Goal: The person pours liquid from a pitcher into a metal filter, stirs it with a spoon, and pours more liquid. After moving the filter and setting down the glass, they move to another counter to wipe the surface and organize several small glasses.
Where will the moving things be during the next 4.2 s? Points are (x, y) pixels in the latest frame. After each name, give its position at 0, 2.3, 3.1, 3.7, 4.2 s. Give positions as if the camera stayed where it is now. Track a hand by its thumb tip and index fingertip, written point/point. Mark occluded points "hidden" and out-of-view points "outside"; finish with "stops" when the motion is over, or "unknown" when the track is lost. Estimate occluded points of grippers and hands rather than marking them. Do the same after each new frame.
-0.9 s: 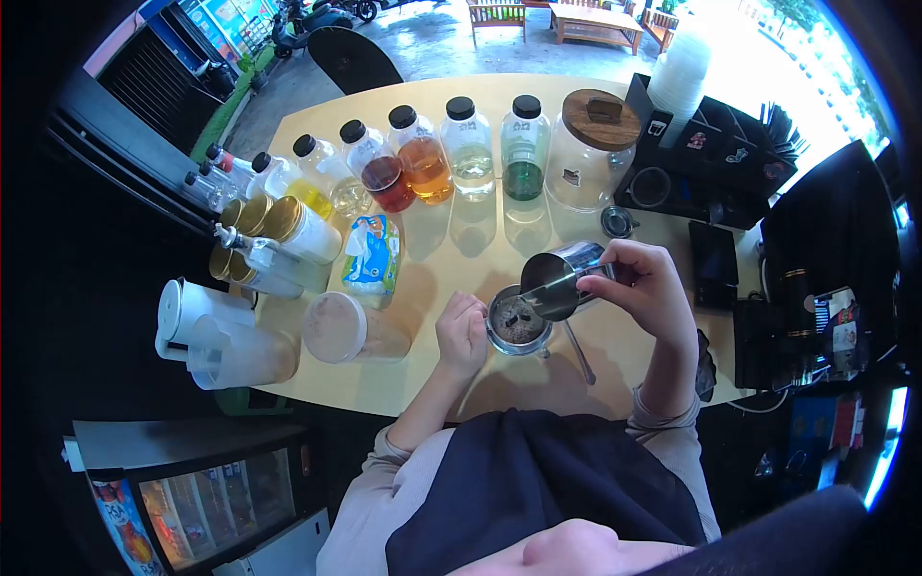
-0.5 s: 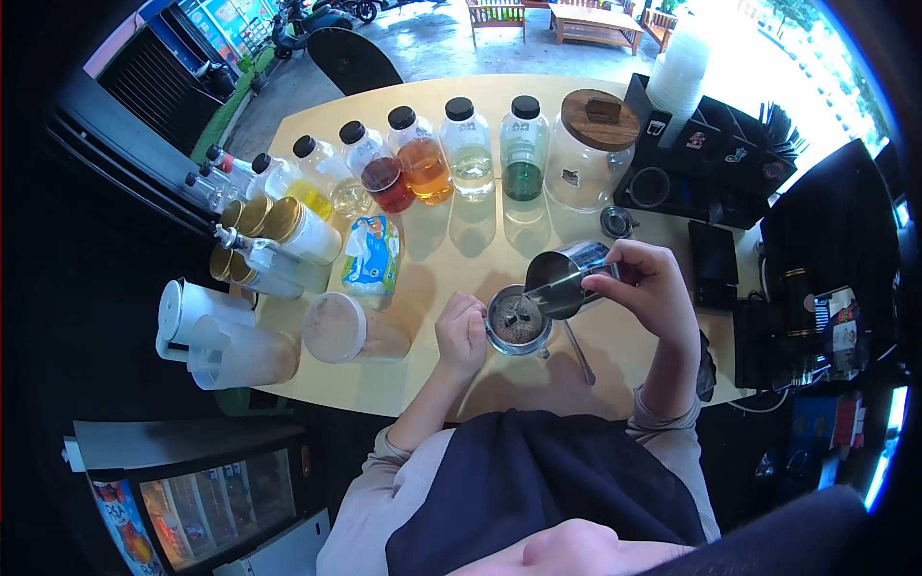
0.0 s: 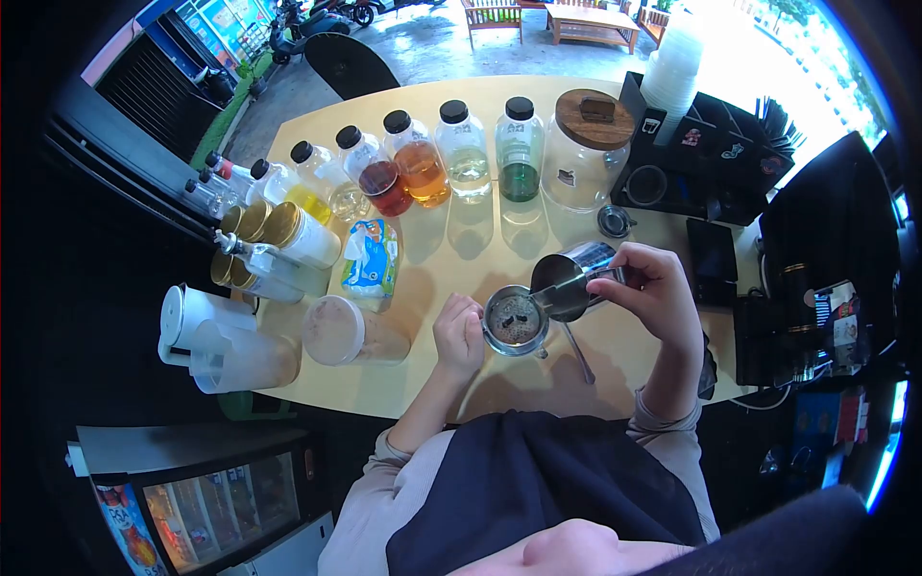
small steel pitcher: (573, 281) (577, 288) (610, 290) stops
long metal spoon: (578, 351) (578, 351) (578, 351) (580, 331) (593, 305)
right hand: (591, 281)/(613, 279) (598, 287)/(616, 286) (632, 289)/(634, 296) (580, 348)/(587, 343) (599, 325)/(599, 321)

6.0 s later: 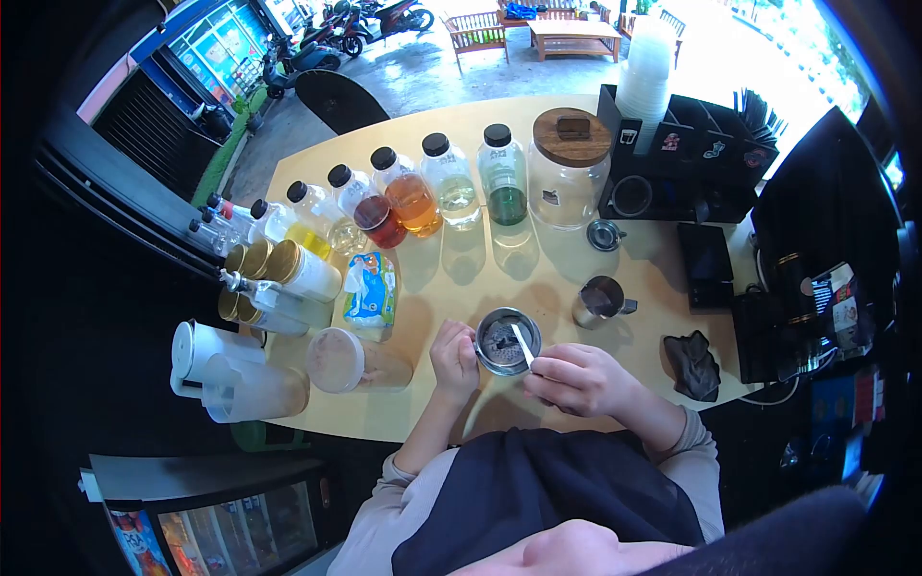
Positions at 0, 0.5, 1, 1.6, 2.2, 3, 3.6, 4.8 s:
long metal spoon: (527, 354) (536, 352) (532, 348) (543, 343) (548, 363) (577, 328) (574, 343) (578, 348)
right hand: (541, 390)/(531, 378) (535, 379)/(539, 369) (535, 367)/(542, 355) (543, 342)/(551, 333) (544, 399)/(554, 377) (615, 316)/(605, 316) (589, 362)/(581, 360) (589, 364)/(589, 350)

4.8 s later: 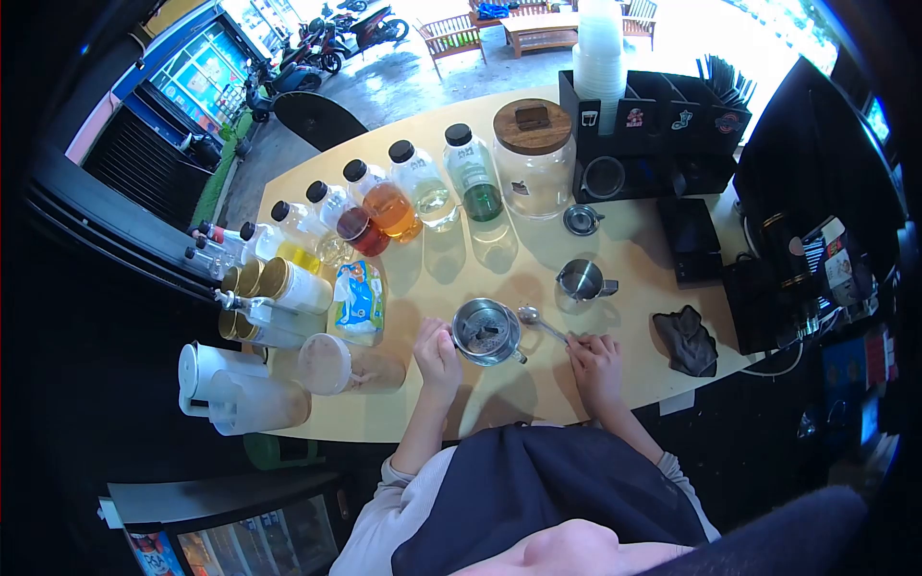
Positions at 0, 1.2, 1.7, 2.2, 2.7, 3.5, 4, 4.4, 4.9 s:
small steel pitcher: (579, 284) (566, 276) (527, 290) (502, 286) (491, 286) (497, 294) (516, 296) stops
right hand: (575, 348)/(573, 335) (599, 272)/(603, 281) (554, 280)/(572, 280) (520, 285)/(537, 273) (505, 292)/(522, 274) (512, 298)/(531, 281) (534, 303)/(547, 285) (533, 295)/(545, 278) (525, 298)/(540, 282)

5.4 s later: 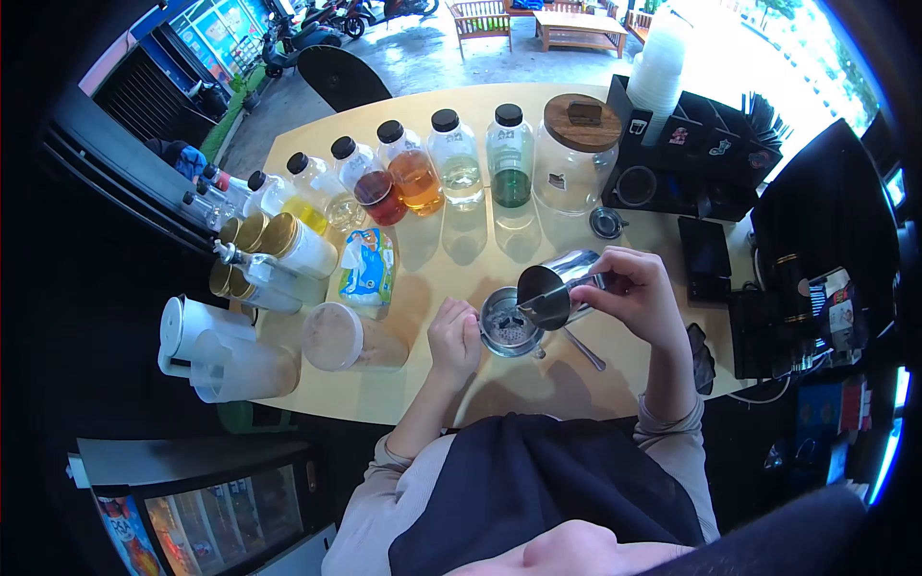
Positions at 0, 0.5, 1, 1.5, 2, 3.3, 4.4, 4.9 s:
small steel pitcher: (556, 289) (570, 326) (566, 362) (559, 365) (567, 370) (591, 337) (631, 321) (631, 321)
right hand: (574, 295)/(592, 282) (587, 283)/(597, 286) (591, 291)/(598, 298) (592, 294)/(602, 305) (584, 303)/(600, 301) (621, 290)/(620, 300) (531, 345)/(553, 289) (510, 349)/(529, 290)

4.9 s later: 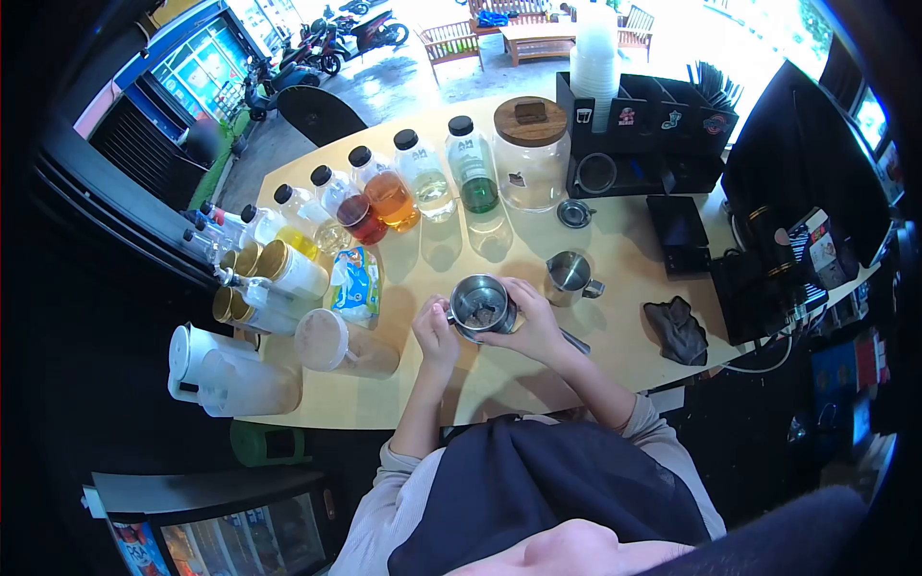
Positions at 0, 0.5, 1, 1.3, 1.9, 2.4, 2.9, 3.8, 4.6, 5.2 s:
metal drip filter: (480, 307) (482, 307) (480, 306) (489, 290) (518, 257) (572, 261) (571, 266) stops
small glass mug: (490, 330) (490, 330) (490, 330) (490, 330) (490, 330) (482, 317) (481, 318) (485, 318) (497, 324) (495, 375)
left hand: (434, 300)/(448, 310) (435, 299)/(450, 308) (433, 299)/(448, 309) (440, 282)/(453, 296) (425, 280)/(453, 279) (451, 303)/(474, 298) (453, 305)/(477, 301) (454, 307)/(477, 298) (519, 346)/(495, 311) (506, 407)/(492, 367)
right hand: (482, 334)/(491, 276) (483, 332)/(491, 275) (482, 333)/(491, 275) (488, 318)/(499, 260) (512, 287)/(529, 231) (558, 279)/(585, 243) (559, 288)/(588, 245) (515, 334)/(525, 312) (510, 340)/(518, 358) (514, 399)/(504, 421)

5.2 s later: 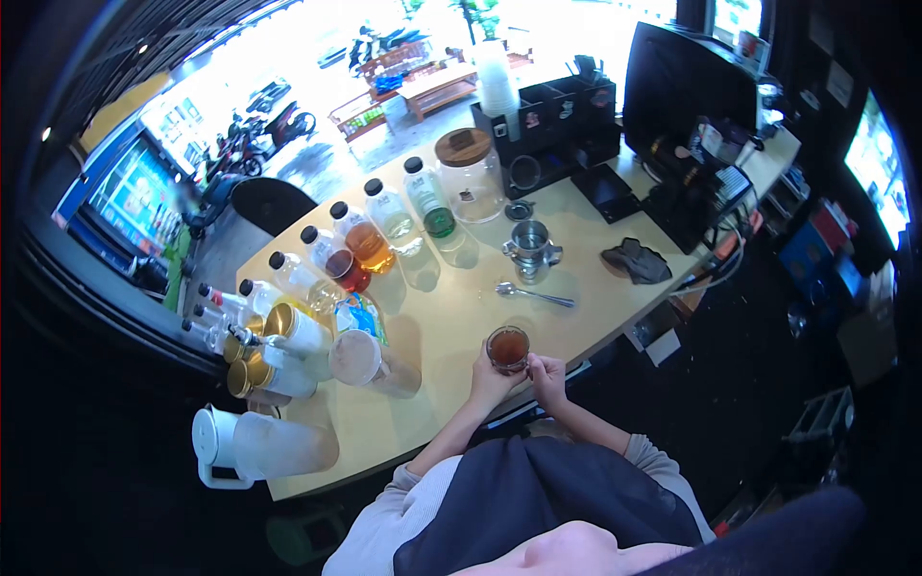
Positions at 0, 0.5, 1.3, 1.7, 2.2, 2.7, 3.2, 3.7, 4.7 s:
small glass mug: (507, 348) (572, 415) (770, 415) (815, 382) (839, 310) (843, 267) (839, 218) (814, 179) (765, 132)
left hand: (528, 365)/(503, 338) (582, 433)/(574, 393) (757, 438)/(768, 406) (806, 401)/(812, 373) (834, 328)/(837, 304) (842, 280)/(840, 264) (839, 230)/(835, 215) (815, 190)/(808, 177) (763, 147)/(752, 135)
right hand: (532, 349)/(532, 373) (592, 424)/(585, 443) (769, 432)/(754, 447) (814, 399)/(801, 413) (840, 325)/(833, 336) (845, 279)/(840, 288) (841, 228)/(839, 239) (815, 188)/(817, 199) (764, 140)/(765, 149)

